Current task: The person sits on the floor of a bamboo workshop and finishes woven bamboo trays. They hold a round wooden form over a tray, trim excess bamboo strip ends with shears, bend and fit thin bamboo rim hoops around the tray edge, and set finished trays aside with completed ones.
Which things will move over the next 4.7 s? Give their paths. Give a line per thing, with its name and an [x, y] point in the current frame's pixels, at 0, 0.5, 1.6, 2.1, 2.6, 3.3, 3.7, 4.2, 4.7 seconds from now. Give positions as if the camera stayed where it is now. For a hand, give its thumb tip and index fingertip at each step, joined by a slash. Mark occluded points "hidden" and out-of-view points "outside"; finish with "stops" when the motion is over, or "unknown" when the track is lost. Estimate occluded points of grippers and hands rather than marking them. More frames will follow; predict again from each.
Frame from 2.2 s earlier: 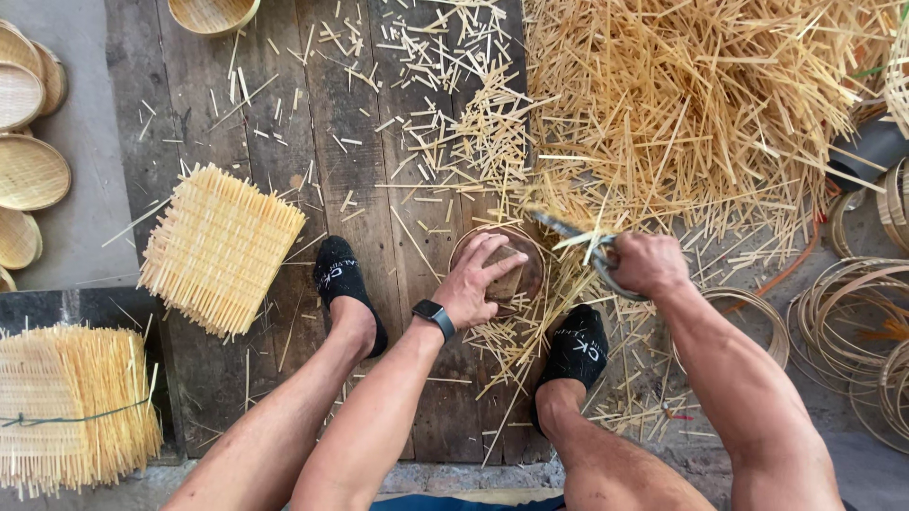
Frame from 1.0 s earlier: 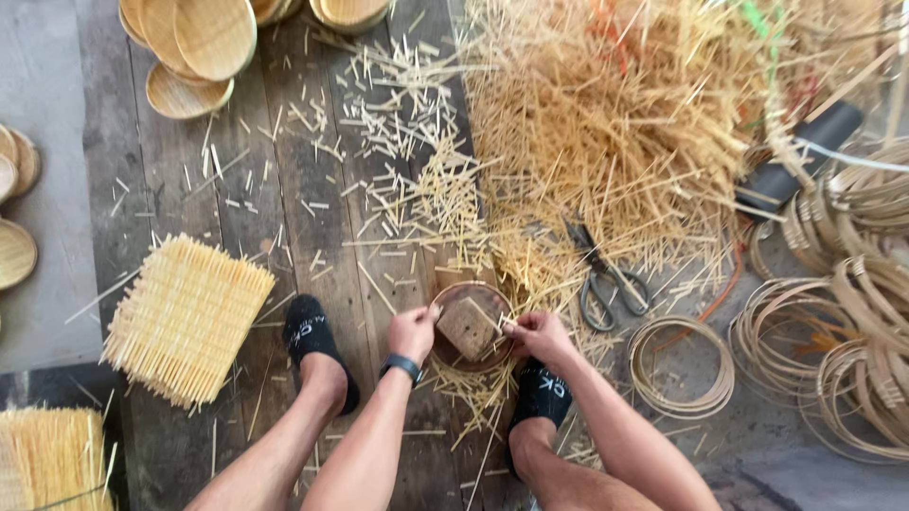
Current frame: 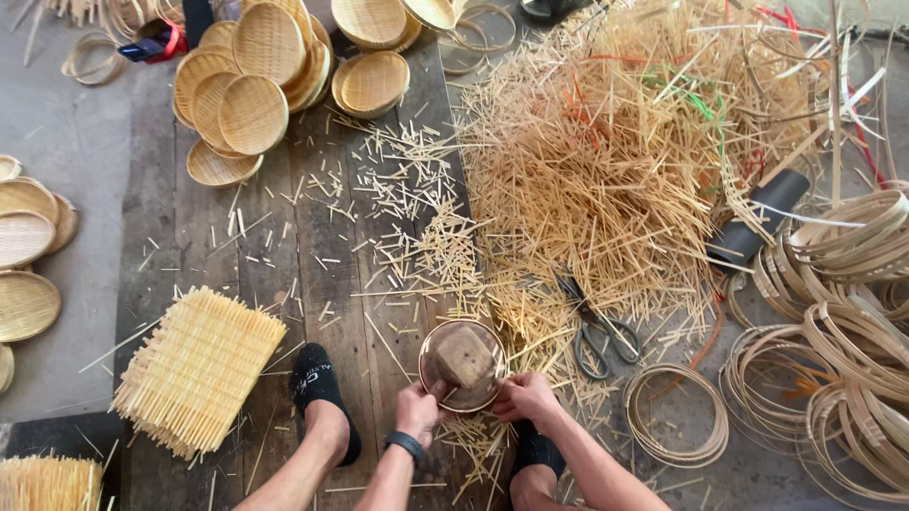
round wooden form with block handle: [463, 363] [481, 354] [464, 354] [459, 343] [459, 343] hidden hidden hidden hidden
round woven bamboo tray: [463, 368] [463, 347] hidden hidden hidden hidden hidden hidden hidden
thin bamboo rim hoop: [463, 365] [465, 345] hidden hidden hidden hidden hidden hidden hidden
woven bamboo mat piece: [202, 369] [202, 369] [202, 369] [193, 345] [279, 262] [454, 354] [450, 366] [442, 351] [442, 351]
thin bamboo rim hoop: hidden hidden hidden hidden hidden hidden hidden [676, 400] [579, 321]
left hand: [445, 375]/[446, 372] [449, 346]/[452, 329] [436, 344]/[423, 332] [249, 376]/[217, 362] [298, 332]/[305, 311] [416, 358]/[408, 347] [406, 371]/[383, 351] [383, 335]/[347, 314] [525, 329]/[539, 316]
right hand: [497, 370]/[496, 382] [485, 359]/[491, 350] [499, 346]/[489, 342] [499, 363]/[497, 376] [527, 334]/[509, 340] [497, 351]/[501, 344] [584, 391]/[608, 379] [670, 405]/[674, 407] [556, 389]/[556, 372]

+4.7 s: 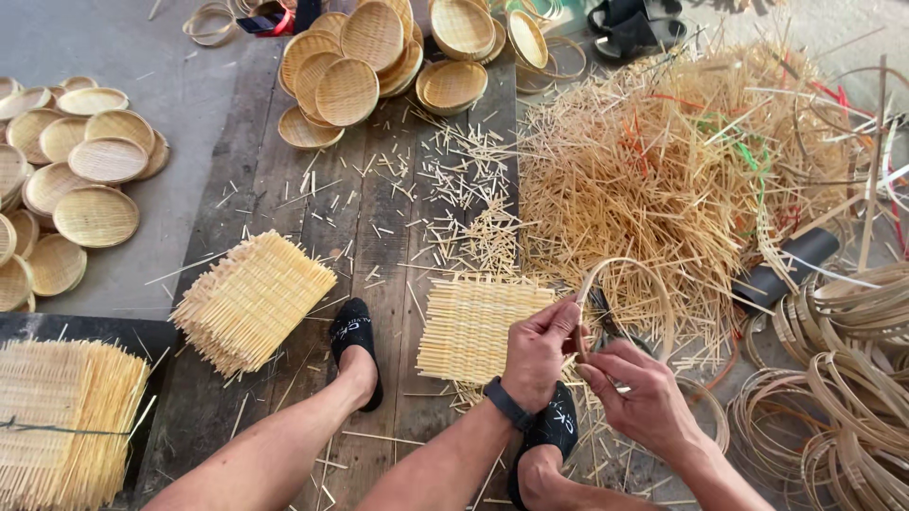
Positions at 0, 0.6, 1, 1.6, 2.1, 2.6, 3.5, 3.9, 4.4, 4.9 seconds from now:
thin bamboo rim hoop: [625, 315] [562, 410] [549, 369] [490, 335] [489, 349] [489, 332] [487, 334] [487, 341] stops
left hand: [574, 314]/[586, 308] [516, 271]/[524, 334] [473, 266]/[490, 303] [460, 272]/[451, 298] [465, 292]/[454, 311] [440, 284]/[449, 310] [447, 318]/[444, 321] [447, 327]/[443, 328] stops
right hand: [596, 368]/[597, 355] [547, 335]/[529, 318] [515, 301]/[514, 289] [544, 283]/[556, 315] [518, 295]/[537, 330] [547, 290]/[534, 313] [528, 330]/[535, 327] [525, 336]/[532, 333] stops

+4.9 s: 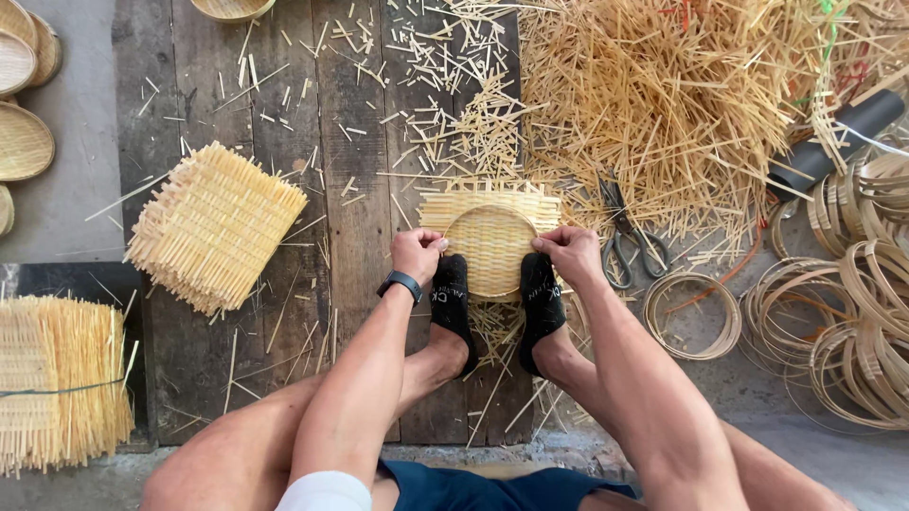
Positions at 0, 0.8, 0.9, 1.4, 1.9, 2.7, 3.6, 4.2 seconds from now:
large metal shears: [625, 233] [625, 233] [625, 233] [625, 233] [625, 233] [613, 279] [572, 270] [568, 253]
round wooden form with block handle: hidden hidden hidden hidden [505, 270] [492, 243] [499, 258] [497, 259]
woven bamboo mat piece: [490, 241] [500, 245] [493, 244] [496, 248] [505, 278] [494, 243] [501, 256] [500, 257]
left hand: [446, 237]/[441, 235] [496, 203]/[494, 208] [495, 201]/[491, 205] [499, 195]/[487, 199] [496, 305]/[505, 297] [501, 267]/[481, 218] [514, 278]/[493, 227] [491, 282]/[506, 234]
right hand: [534, 243]/[542, 237] [488, 259]/[487, 229] [499, 218]/[497, 206] [516, 190]/[519, 205] [633, 272]/[638, 269] [593, 296]/[600, 309] [584, 285]/[599, 276] [577, 272]/[599, 255]

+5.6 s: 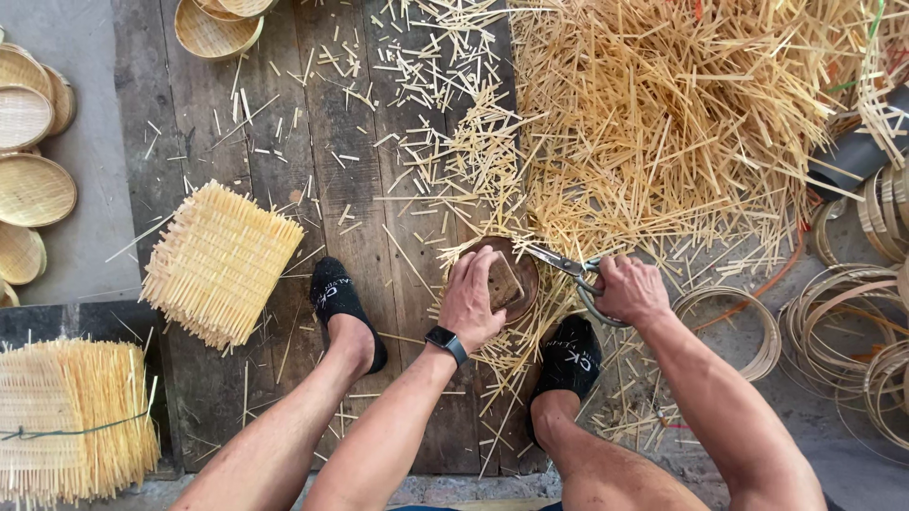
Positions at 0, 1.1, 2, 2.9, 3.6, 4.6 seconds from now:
large metal shears: [578, 271] [569, 274] [571, 264] [560, 256] [559, 253] [672, 204]
round wooden form with block handle: [497, 281] [511, 295] [498, 281] [491, 274] [493, 273] [487, 280]
bunch of bamboo strip offcuts: hidden [593, 210] [593, 210] [593, 210] [593, 210] [650, 126]
left hand: [504, 311]/[492, 251] [510, 322]/[511, 261] [495, 310]/[499, 255] [510, 310]/[501, 252] [507, 307]/[511, 255] [515, 292]/[473, 245]
right hand: [596, 283]/[607, 271] [593, 300]/[616, 276] [595, 274]/[605, 269] [598, 269]/[603, 252] [580, 273]/[604, 247] [648, 220]/[671, 230]

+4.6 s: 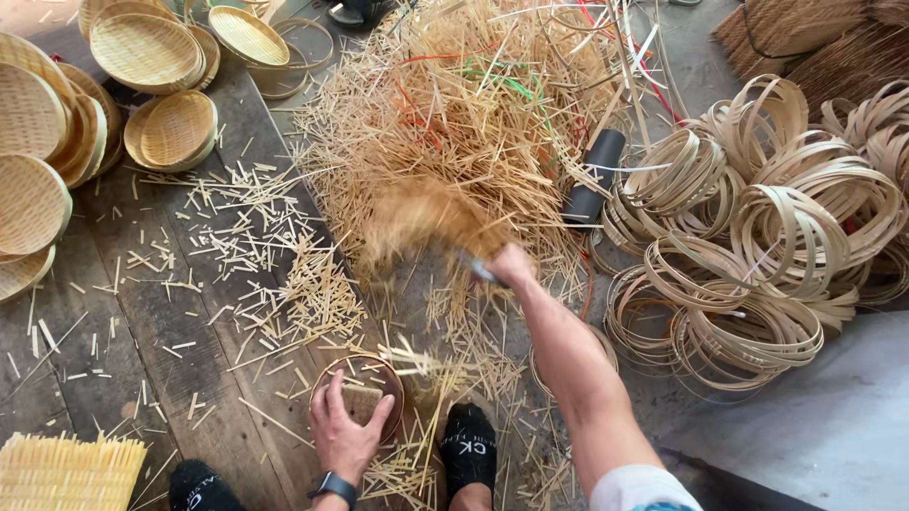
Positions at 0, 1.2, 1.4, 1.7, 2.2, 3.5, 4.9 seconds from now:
large metal shears: [481, 270] [475, 309] stops
round wooden form with block handle: [358, 397] [388, 419] [388, 419] [388, 419] [380, 407] [388, 383] [397, 397]
woven bamboo mat piece: [358, 399] [388, 422] [388, 422] [388, 422] [380, 410] [373, 378] outside
thin bamboo rim hoop: [358, 396] [389, 413] [388, 416] [388, 415] [379, 409] [373, 377] outside
bunch of bamboo strip offcuts: [426, 224] [478, 215] stops
left hand: [385, 397]/[331, 370] [364, 376]/[350, 371] [358, 408]/[342, 404] [356, 404]/[344, 405] [370, 427]/[371, 425] [346, 383]/[350, 372] [342, 361]/[361, 380]
right hand: [472, 287]/[493, 288] [414, 390]/[417, 386] [418, 388]/[418, 386] [417, 385]/[420, 384] [415, 406]/[417, 412] [374, 404]/[407, 372] [420, 396]/[411, 365]

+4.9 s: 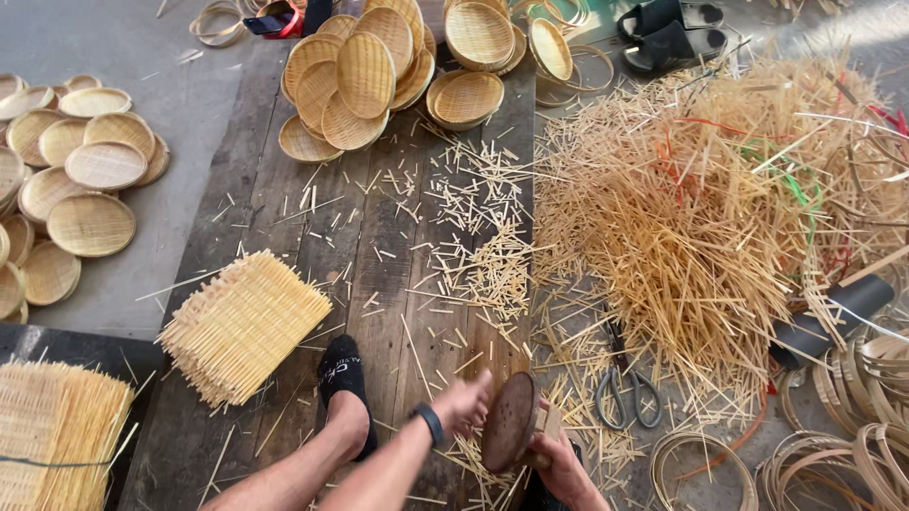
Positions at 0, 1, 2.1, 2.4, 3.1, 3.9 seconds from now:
round wooden form with block handle: [511, 422] [459, 391] hidden hidden hidden hidden
woven bamboo mat piece: [249, 325] [257, 314] [467, 392] [467, 382] [467, 384] [452, 392]
left hand: [487, 360]/[488, 385] [272, 352]/[246, 322] [432, 381]/[419, 364] [433, 373]/[428, 358] [471, 431]/[458, 437] [465, 449]/[467, 454]
right hand: [534, 436]/[535, 401] [507, 435]/[502, 439] [511, 395]/[511, 386] [509, 389]/[516, 385] [508, 391]/[518, 386] outside

